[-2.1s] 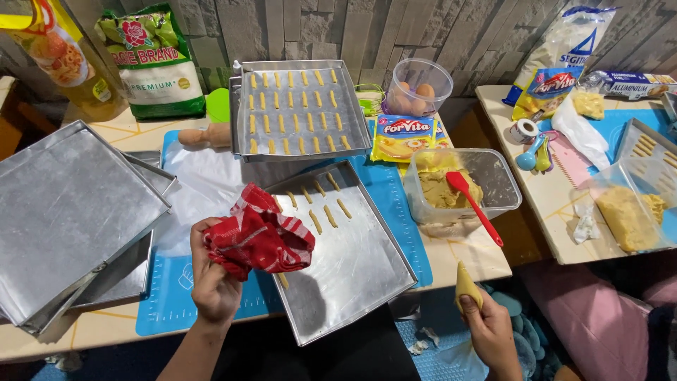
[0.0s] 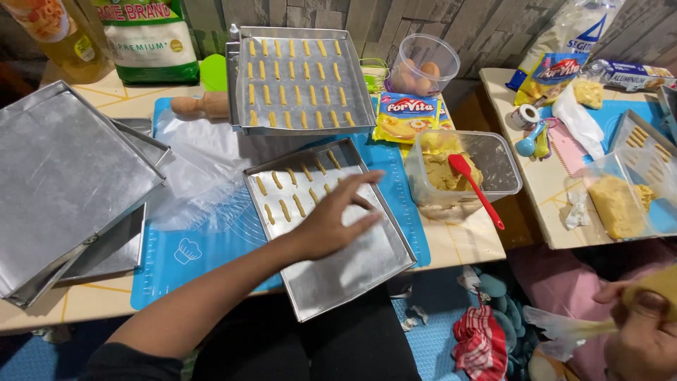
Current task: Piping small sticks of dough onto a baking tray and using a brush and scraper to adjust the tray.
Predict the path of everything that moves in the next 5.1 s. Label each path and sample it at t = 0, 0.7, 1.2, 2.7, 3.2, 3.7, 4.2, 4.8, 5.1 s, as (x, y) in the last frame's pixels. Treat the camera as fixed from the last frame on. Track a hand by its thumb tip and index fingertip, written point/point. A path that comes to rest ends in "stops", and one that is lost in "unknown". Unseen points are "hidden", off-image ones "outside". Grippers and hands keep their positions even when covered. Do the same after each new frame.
piping bag of yellow dough: (651, 296) (327, 256) (312, 254) (316, 261) (318, 266) (321, 273) (323, 279) (330, 250) (327, 252)
left hand: (376, 218)/(383, 174) (267, 158)/(269, 161) (258, 158)/(259, 162) (252, 162)/(256, 164) stops
right hand: (649, 286)/(607, 294) (333, 266)/(343, 268) (313, 265)/(330, 272) (317, 270)/(333, 276) (320, 279)/(337, 281) (324, 284)/(341, 287) (328, 289)/(344, 293) (332, 260)/(346, 270) (330, 259)/(345, 270)

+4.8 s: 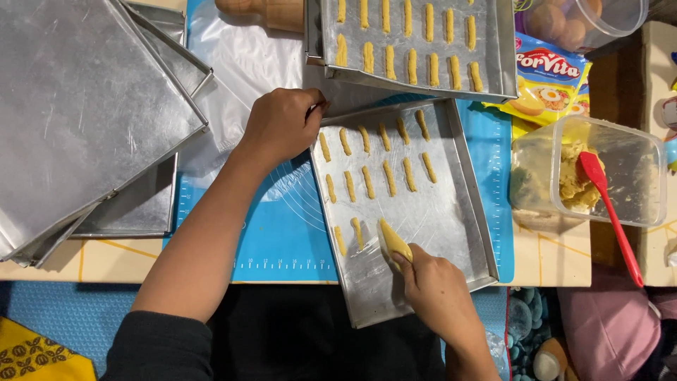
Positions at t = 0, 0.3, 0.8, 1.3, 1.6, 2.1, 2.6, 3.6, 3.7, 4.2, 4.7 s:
piping bag of yellow dough: (396, 243) (389, 242) (388, 242) (390, 246) (391, 249) (392, 255) (396, 263) (438, 246) (438, 244) (475, 238) (486, 231)
left hand: (318, 108)/(321, 114) (320, 108)/(322, 113) (317, 108)/(319, 113) (316, 108)/(320, 113) (316, 108)/(321, 111) (315, 108)/(321, 110) (316, 108)/(319, 113) (328, 121)/(329, 115) (326, 121)/(330, 113) (319, 114)/(327, 110) (316, 108)/(326, 110)
right hand: (398, 259)/(410, 271) (393, 253)/(406, 267) (394, 254)/(407, 266) (395, 259)/(409, 270) (396, 263)/(410, 274) (402, 271)/(415, 280) (406, 278)/(418, 286) (441, 253)/(451, 281) (440, 251)/(446, 278) (449, 265)/(465, 249) (470, 253)/(483, 237)

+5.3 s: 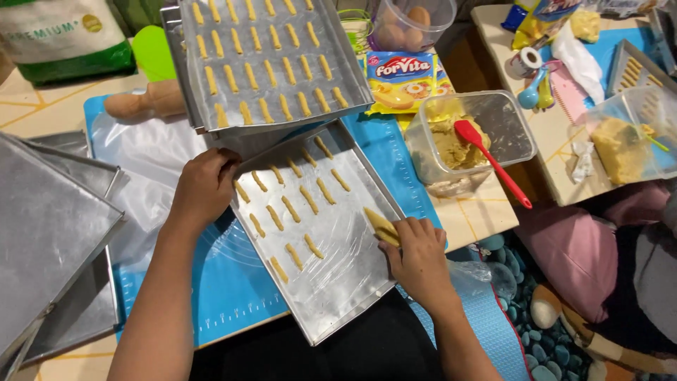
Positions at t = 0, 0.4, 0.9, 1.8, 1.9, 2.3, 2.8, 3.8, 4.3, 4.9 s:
piping bag of yellow dough: (385, 229) (394, 244) stops
red silicone spatula: (491, 160) (491, 160) (494, 131) (391, 144) (392, 142) (380, 153) (380, 162) (381, 156) (376, 157) (368, 171)
right hand: (380, 244)/(391, 232) (482, 178)/(493, 168) (514, 159)/(506, 146) (391, 143)/(368, 150) (391, 139)/(371, 151) (375, 147)/(369, 159) (374, 150)/(370, 166) (380, 164)/(373, 166) (373, 166)/(368, 165) (361, 181)/(357, 178)

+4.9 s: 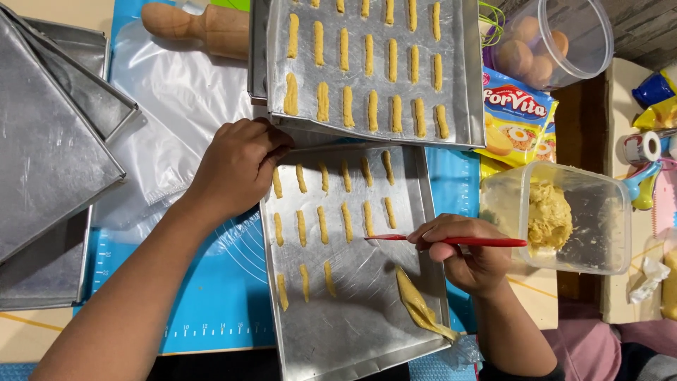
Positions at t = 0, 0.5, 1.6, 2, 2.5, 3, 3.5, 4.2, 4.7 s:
red silicone spatula: (446, 240) (492, 234) (479, 237) (472, 236) (453, 239) (468, 238) (455, 236) (451, 230) (458, 246)
right hand: (435, 253)/(426, 240) (493, 250)/(479, 229) (470, 245)/(468, 230) (468, 245)/(461, 233) (453, 253)/(444, 243) (464, 251)/(456, 236) (442, 249)/(444, 231) (439, 243)/(442, 225) (435, 258)/(440, 243)

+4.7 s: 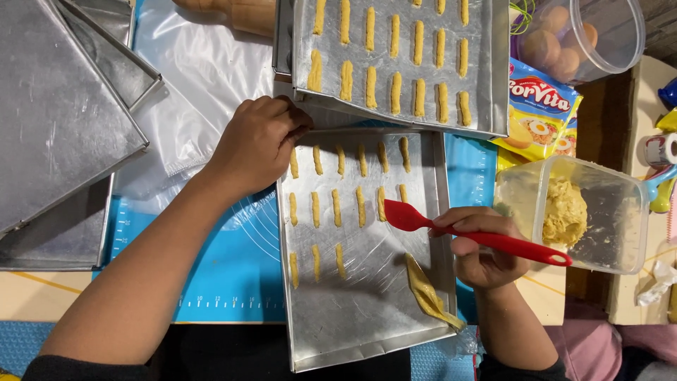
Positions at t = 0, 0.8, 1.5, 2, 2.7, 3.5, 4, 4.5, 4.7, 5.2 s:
red silicone spatula: (475, 235) (454, 251) (462, 250) (464, 241) (465, 221) (468, 232) (448, 227) (439, 234) (439, 234) (435, 241)
left hand: (296, 132)/(305, 127) (296, 132)/(306, 124) (296, 132)/(305, 125) (296, 131)/(305, 126) (294, 135)/(302, 131) (280, 130)/(300, 132) (286, 129)/(303, 131) (290, 129)/(303, 132) stops
right hand: (452, 245)/(457, 231) (433, 267)/(439, 246) (438, 258)/(445, 241) (440, 248)/(444, 235) (442, 230)/(449, 214) (459, 240)/(448, 230) (446, 235)/(431, 225) (439, 244)/(422, 232) (440, 242)/(422, 230) (429, 254)/(418, 233)

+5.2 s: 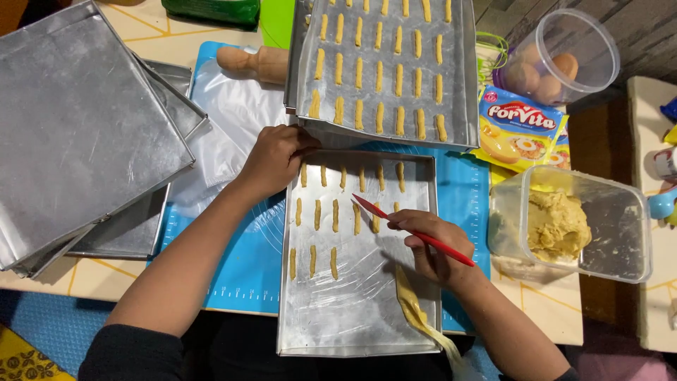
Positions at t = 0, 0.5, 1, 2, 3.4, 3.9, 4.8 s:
red silicone spatula: (411, 230) (402, 232) (418, 225) (412, 231) (424, 239) (437, 216) (429, 218)
right hand: (405, 239)/(399, 224) (397, 245)/(396, 228) (408, 235)/(408, 219) (400, 245)/(402, 226) (428, 253)/(412, 237) (457, 224)/(435, 215) (432, 222)/(415, 216)

